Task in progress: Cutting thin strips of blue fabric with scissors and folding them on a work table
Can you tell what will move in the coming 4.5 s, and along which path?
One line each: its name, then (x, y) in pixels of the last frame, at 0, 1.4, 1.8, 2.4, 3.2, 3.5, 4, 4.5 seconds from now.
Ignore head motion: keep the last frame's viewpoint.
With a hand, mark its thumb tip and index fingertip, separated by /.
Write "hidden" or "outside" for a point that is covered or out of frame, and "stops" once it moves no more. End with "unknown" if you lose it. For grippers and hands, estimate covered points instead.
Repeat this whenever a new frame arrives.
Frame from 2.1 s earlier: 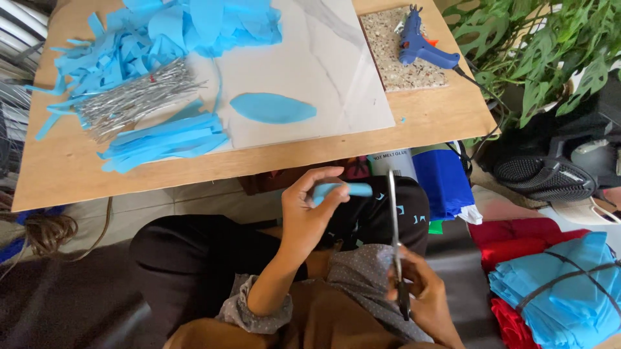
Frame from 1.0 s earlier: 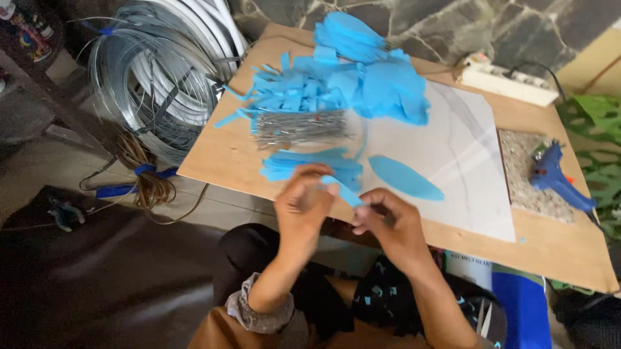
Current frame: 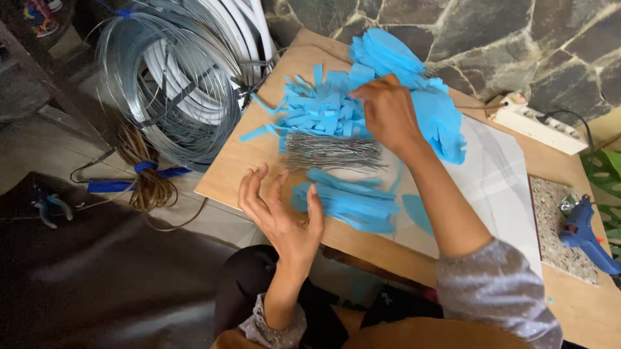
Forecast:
thin blue fabric strip: hidden hidden hidden hidden (355, 86) (386, 106) (459, 301) outside
left hand: (309, 185)/(286, 174) (319, 195)/(320, 189) (312, 195)/(312, 189) (311, 193)/(311, 189) (306, 196)/(308, 191) (330, 206)/(334, 198) (470, 300)/(471, 292) outside
right hand: (366, 102)/(355, 100) (337, 111)/(335, 105) (345, 101)/(337, 100) (356, 103)/(349, 102) (349, 95)/(352, 85) (378, 80)/(379, 71) (465, 332)/(472, 313) outside

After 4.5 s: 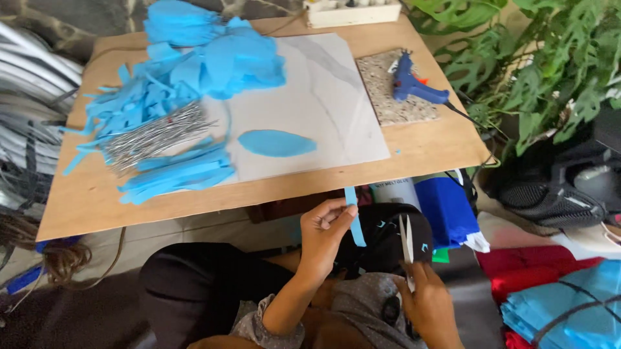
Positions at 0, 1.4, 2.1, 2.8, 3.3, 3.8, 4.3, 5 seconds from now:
black-handled scissors: (408, 269) (394, 259) (393, 261) (397, 266) (404, 279) (404, 280) (422, 275) (405, 251)
thin blue fabric strip: (354, 216) (387, 247) (386, 244) (365, 240) (368, 230) (367, 226) (358, 220) (321, 231)
left hand: (353, 211)/(356, 203) (387, 244)/(385, 250) (384, 244)/(384, 250) (376, 235)/(379, 232) (383, 230)/(379, 219) (382, 227)/(377, 214) (367, 219)/(374, 209) (321, 226)/(324, 220)
right hand: (394, 282)/(402, 267) (398, 325)/(395, 261) (394, 325)/(395, 264) (400, 331)/(400, 270) (406, 342)/(406, 280) (399, 336)/(407, 284) (408, 308)/(425, 285) (327, 238)/(323, 226)

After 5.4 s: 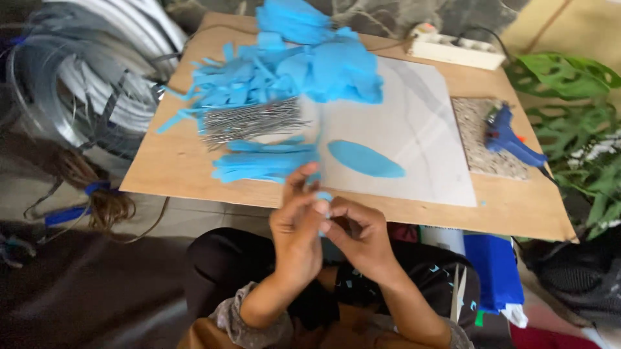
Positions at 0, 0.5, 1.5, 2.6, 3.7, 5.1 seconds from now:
black-handled scissors: (457, 299) (457, 299) (457, 299) (457, 299) (457, 299) outside
thin blue fabric strip: (321, 206) (247, 154) hidden hidden hidden hidden
thin blue fabric strip: hidden hidden hidden (255, 50) (473, 264) (474, 290)
left hand: (320, 201)/(323, 197) (215, 155)/(209, 152) (157, 176)/(135, 170) (191, 164)/(177, 159) (475, 263)/(474, 271) (481, 275)/(480, 266)
right hand: (319, 222)/(322, 221) (291, 152)/(285, 147) (261, 71)/(245, 70) (250, 38)/(246, 41) (463, 331)/(462, 325) outside

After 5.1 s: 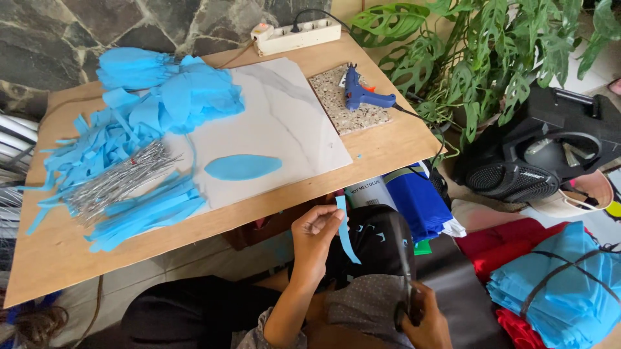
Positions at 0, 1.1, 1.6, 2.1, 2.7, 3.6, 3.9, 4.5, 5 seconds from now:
black-handled scissors: (408, 286) (365, 251) (366, 252) (368, 254) (366, 262) (388, 270) (398, 266) (378, 237) (378, 237)
thin blue fabric strip: (343, 231) (355, 236) (356, 236) (344, 237) (323, 228) (313, 214) (324, 219) (289, 224) (118, 212)
left hand: (342, 217)/(343, 209) (355, 236)/(356, 240) (353, 236)/(354, 242) (346, 234)/(349, 237) (329, 225)/(325, 219) (316, 211)/(313, 200) (329, 218)/(332, 208) (286, 228)/(292, 221) (116, 216)/(102, 213)
right hand: (403, 314)/(410, 285) (367, 310)/(367, 250) (368, 311)/(368, 251) (370, 315)/(370, 256) (367, 325)/(369, 265) (377, 316)/(396, 271) (388, 300)/(401, 272) (294, 246)/(293, 233) (160, 201)/(155, 201)

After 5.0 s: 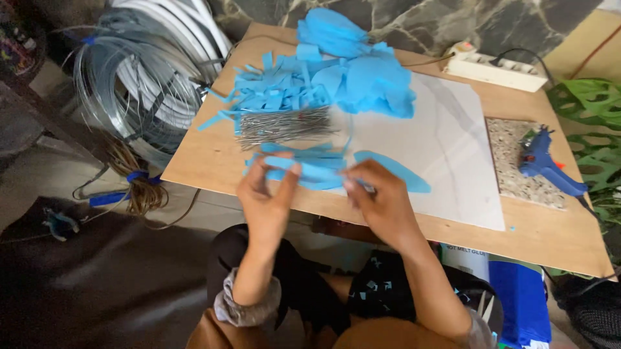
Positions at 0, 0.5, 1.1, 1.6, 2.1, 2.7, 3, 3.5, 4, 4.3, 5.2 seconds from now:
black-handled scissors: (484, 312) (484, 312) (484, 312) (484, 312) (484, 312) (484, 312) (484, 312) (484, 312) outside outside outside
thin blue fabric strip: (306, 169) (289, 161) hidden hidden hidden hidden hidden hidden hidden hidden hidden
thin blue fabric strip: hidden hidden hidden (285, 79) (297, 34) (385, 229) (419, 257) (466, 289) (502, 298) (501, 334) outside
left hand: (300, 170)/(293, 162) (264, 155)/(258, 154) (248, 148)/(228, 133) (246, 144)/(234, 131) (268, 154)/(270, 145) (391, 220)/(393, 230) (423, 238)/(430, 244) (466, 266)/(460, 268) (500, 294)/(498, 295) (500, 312)/(499, 313) (499, 326)/(494, 331)
right hand: (344, 179)/(340, 177) (317, 161)/(317, 156) (294, 65)/(286, 61) (287, 76)/(280, 75) (310, 18)/(308, 15) (391, 249)/(387, 246) (428, 296)/(421, 289) outside/(463, 337) outside outside outside

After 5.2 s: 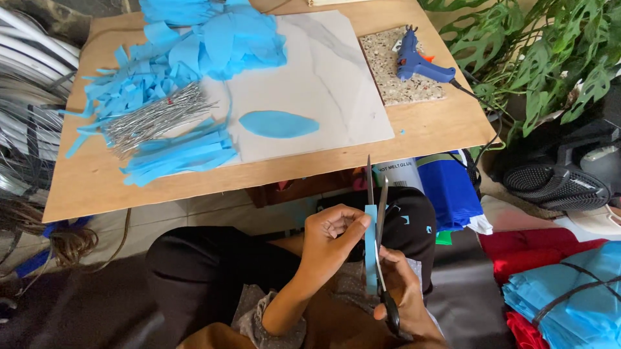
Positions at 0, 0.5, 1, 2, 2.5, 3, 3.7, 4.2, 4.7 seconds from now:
thin blue fabric strip: (371, 248) (372, 249) (371, 250) (360, 236) (361, 234) (361, 234) (345, 229) (335, 225) (320, 216)
left hand: (368, 219)/(369, 225) (369, 220)/(371, 226) (369, 219)/(370, 227) (361, 224)/(363, 226) (362, 224)/(364, 228) (361, 227)/(363, 231) (354, 224)/(356, 229) (346, 220)/(349, 220) (334, 215)/(333, 205)
right hand: (381, 316)/(377, 248) (377, 312)/(378, 246) (374, 309)/(378, 246) (377, 308)/(373, 247) (373, 306)/(373, 243) (370, 308)/(376, 245) (372, 310)/(374, 248) (370, 313)/(372, 250) (364, 312)/(372, 254)

